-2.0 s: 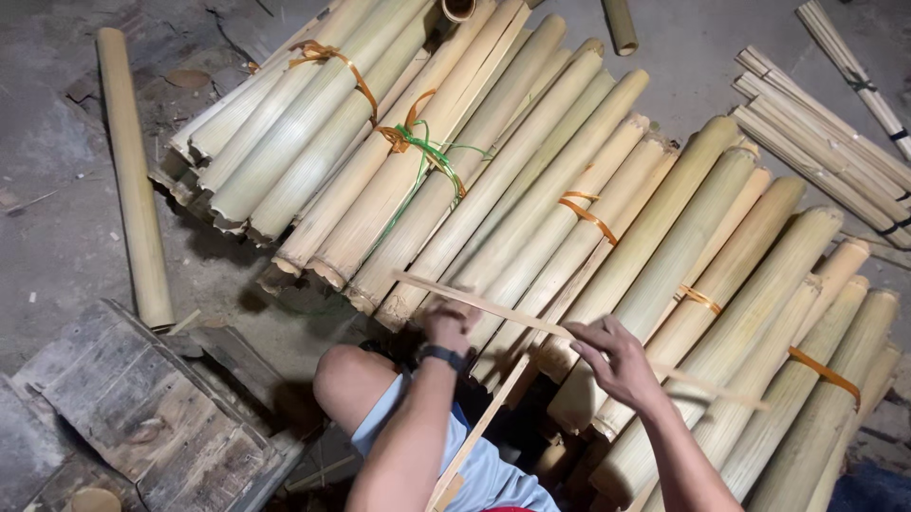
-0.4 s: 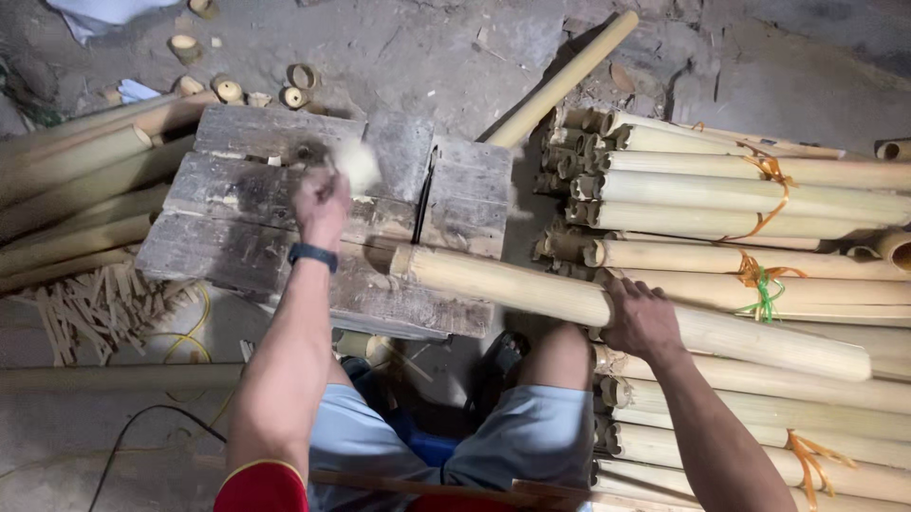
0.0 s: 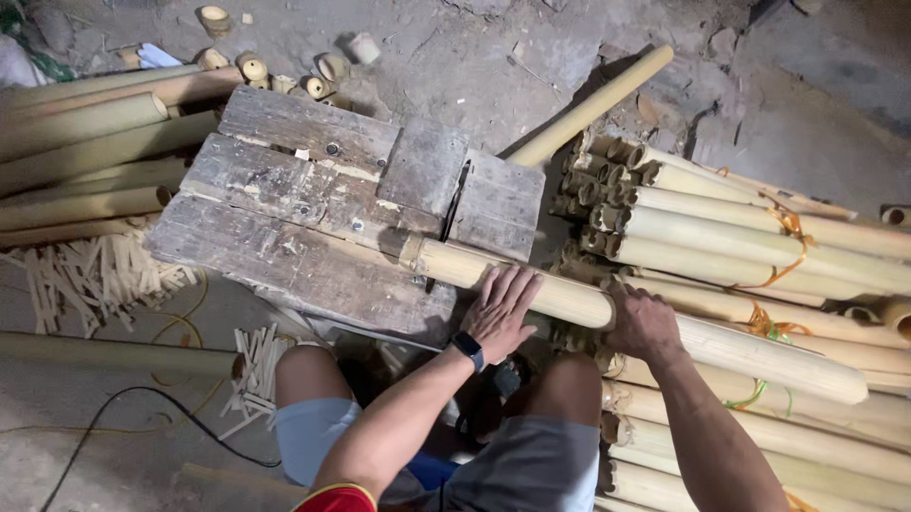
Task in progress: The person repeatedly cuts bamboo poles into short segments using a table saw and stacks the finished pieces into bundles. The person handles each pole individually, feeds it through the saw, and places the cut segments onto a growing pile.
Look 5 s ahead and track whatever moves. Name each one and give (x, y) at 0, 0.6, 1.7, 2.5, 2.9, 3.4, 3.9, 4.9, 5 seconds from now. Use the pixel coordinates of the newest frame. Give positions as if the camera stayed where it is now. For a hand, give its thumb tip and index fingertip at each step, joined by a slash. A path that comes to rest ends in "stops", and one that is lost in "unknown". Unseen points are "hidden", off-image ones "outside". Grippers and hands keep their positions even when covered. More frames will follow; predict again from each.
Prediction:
pale tan bamboo pole: (633, 319) (636, 314) (653, 311) (607, 381) (552, 367) (558, 364) (601, 342) (596, 325) (604, 324)
thin bamboo measuring strip: hidden hidden hidden hidden (542, 333) (550, 351) (594, 329) hidden hidden
bamboo node offcut: hidden hidden (426, 216) (318, 60) hidden hidden hidden hidden hidden
left hand: (536, 331)/(538, 277) (550, 316)/(555, 265) (536, 301)/(544, 248) (343, 164)/(299, 141) (405, 302)/(353, 260) (391, 285)/(367, 276) (419, 311)/(394, 295) (529, 300)/(523, 312) (527, 317)/(510, 298)
right hand: (608, 335)/(613, 290) (599, 337)/(628, 284) (601, 325)/(626, 280) (578, 397)/(607, 355) (561, 359)/(576, 352) (550, 374)/(561, 343) (625, 341)/(612, 331) (578, 348)/(601, 303) (588, 339)/(600, 298)

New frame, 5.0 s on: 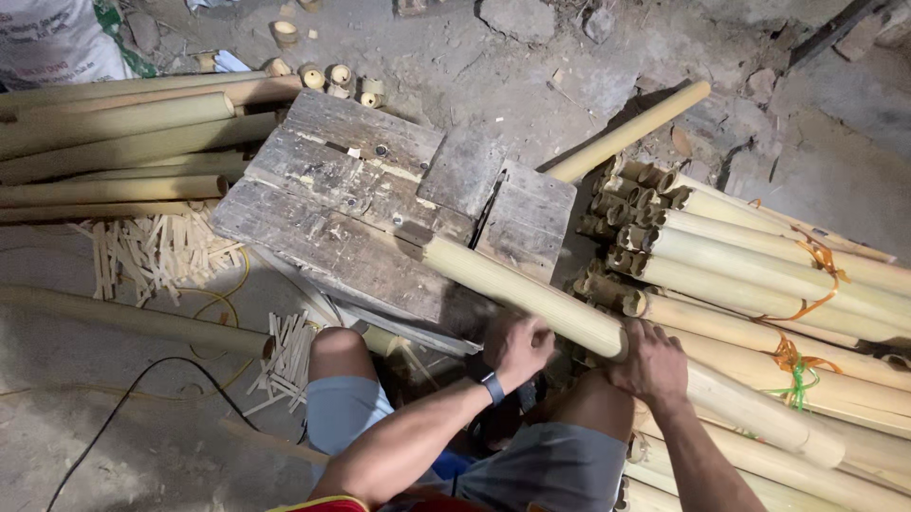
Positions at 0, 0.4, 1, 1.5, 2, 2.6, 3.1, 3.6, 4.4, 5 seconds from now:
pale tan bamboo pole: (633, 348) (637, 331) (647, 327) (641, 326) (654, 317) (708, 376) outside hidden hidden hidden
pale green bamboo pole: hidden hidden hidden hidden hidden hidden outside outside outside (771, 421)
thin bamboo measuring strip: hidden hidden hidden hidden hidden (647, 371) outside outside outside outside
long bamboo measuring strip: hidden hidden hidden hidden hidden hidden outside outside (468, 466) (408, 472)
short greenish bamboo offcut: hidden hidden hidden hidden (452, 251) (426, 250) stops
left hand: (557, 333)/(541, 314) (556, 321)/(557, 274) (561, 322)/(559, 277) (558, 315)/(558, 265) (563, 318)/(558, 259) (562, 429)/(551, 389) outside outside (440, 477)/(458, 463) (572, 317)/(602, 293)
right hand: (616, 362)/(631, 322) (624, 352)/(634, 306) (636, 358)/(663, 311) (633, 355)/(661, 317) (634, 342)/(660, 299) (670, 425)/(717, 438) outside outside outside outside

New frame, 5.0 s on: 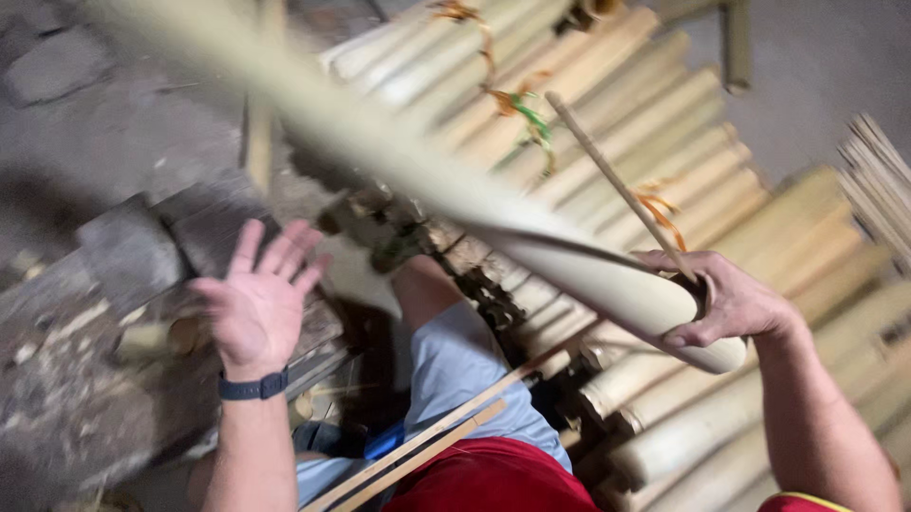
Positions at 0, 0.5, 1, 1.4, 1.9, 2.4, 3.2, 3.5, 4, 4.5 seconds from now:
pale green bamboo pole: (413, 185) (309, 358) (335, 358) (347, 337) (390, 209) (336, 185) (318, 190) (323, 184) (318, 184) (316, 175)
thin bamboo measuring strip: (633, 206) (354, 306) (317, 351) (348, 319) hidden hidden hidden hidden hidden hidden
short greenish bamboo offcut: (157, 340) (157, 340) (157, 340) (157, 340) (44, 286) outside hidden hidden hidden hidden
bamboo node offcut: hidden hidden hidden hidden hidden hidden hidden hidden (197, 289) (175, 293)
left hand: (195, 289)/(256, 225) (165, 504)/(175, 457) outside/(138, 511) (98, 477)/(127, 451) (24, 283)/(30, 299) (343, 259)/(292, 226) (331, 243)/(299, 205) (327, 242)/(289, 205) (335, 241)/(287, 203) (325, 231)/(288, 195)
right hand: (662, 343)/(624, 266) (346, 325)/(336, 307) (305, 385)/(281, 363) (358, 337)/(323, 306) (424, 248)/(396, 192) (395, 228)/(354, 169) (398, 210)/(380, 153) (397, 210)/(384, 158) (402, 202)/(382, 160) (401, 198)/(383, 153)

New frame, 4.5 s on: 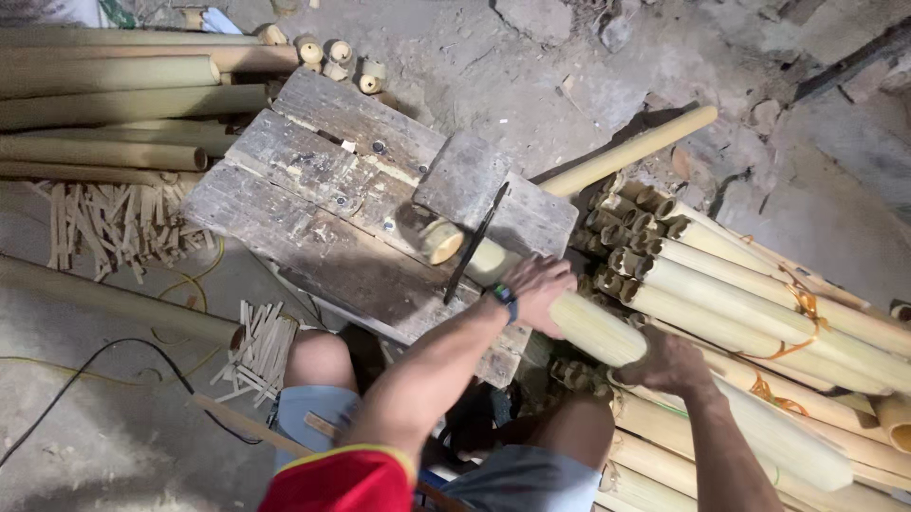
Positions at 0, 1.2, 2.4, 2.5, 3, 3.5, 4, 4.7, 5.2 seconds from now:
pale green bamboo pole: (658, 360) (592, 433) (608, 392) (599, 400) (618, 376) (632, 368) (637, 360) (635, 356) (640, 350)
thin bamboo measuring strip: hidden (579, 410) (575, 385) (577, 387) hidden hidden hidden hidden hidden
left hand: (564, 339)/(572, 287) (475, 340)/(453, 315) (564, 340)/(568, 295) (545, 318)/(543, 294) (544, 372)/(529, 327) (543, 345)/(551, 289) (543, 338)/(560, 296) (559, 347)/(568, 295) (558, 344)/(570, 289)
right hand: (620, 377)/(642, 333) (592, 423)/(602, 392) (641, 472)/(623, 395) (622, 464)/(612, 390) (596, 405)/(633, 355) (618, 399)/(646, 347) (626, 393)/(661, 347) (629, 387)/(652, 344) (626, 379)/(649, 338)

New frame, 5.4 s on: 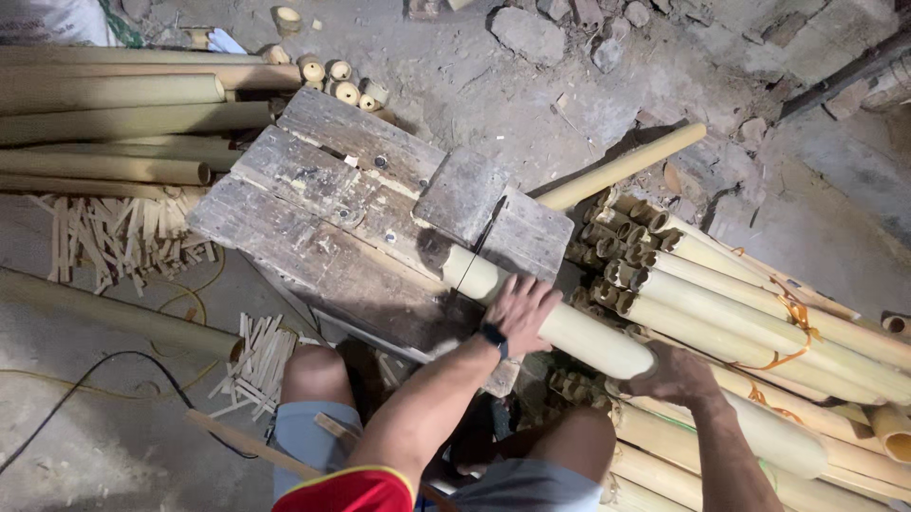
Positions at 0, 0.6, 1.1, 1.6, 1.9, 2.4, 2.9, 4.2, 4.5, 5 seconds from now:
pale green bamboo pole: (638, 363) (702, 458) outside hidden hidden hidden hidden hidden hidden hidden
long greenish bamboo pole: hidden hidden outside outside outside outside outside (559, 483) (524, 478) (555, 493)
thin bamboo measuring strip: hidden (657, 449) outside outside outside outside outside outside (392, 505) (414, 456)
long bamboo measuring strip: hidden outside outside outside outside outside outside outside outside (514, 457)
bamboo ring offcut: (457, 267) (397, 240) stops
left hand: (551, 351)/(553, 289) (533, 471)/(537, 416) outside outside outside outside/(461, 490) outside (297, 477)/(344, 405) (277, 443)/(316, 382) (253, 393)/(266, 375)
right hand: (622, 388)/(643, 351) (665, 507)/outside outside outside outside outside outside outside outside (484, 482)/(483, 447)

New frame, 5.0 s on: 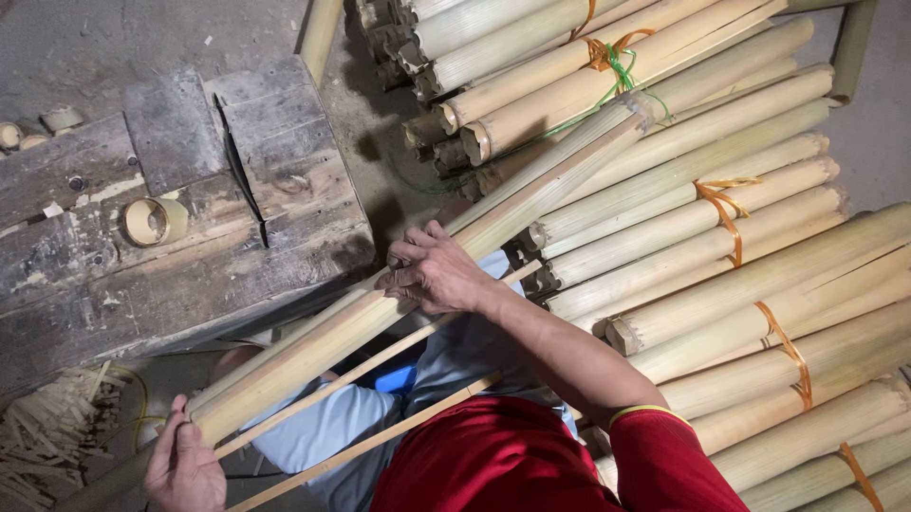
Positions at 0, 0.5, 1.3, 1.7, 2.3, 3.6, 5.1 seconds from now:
long greenish bamboo pole: (420, 267) (392, 261) (327, 242) (430, 169) (411, 101) (413, 80) (423, 63)
long bamboo measuring strip: (427, 270) (415, 280) (491, 178) (489, 148) (489, 105) (482, 73) hidden
left hand: (191, 430)/(187, 411) (206, 412)/(198, 393) (258, 351)/(187, 273) (309, 251)/(236, 246) (373, 181)/(340, 136) (374, 167)/(332, 124) (372, 149)/(317, 108)
right hand: (416, 309)/(387, 289) (419, 301)/(407, 261) (472, 195)/(463, 144) (475, 186)/(462, 131) (464, 146)/(439, 90) (464, 141)/(471, 83) (456, 119)/(460, 66)

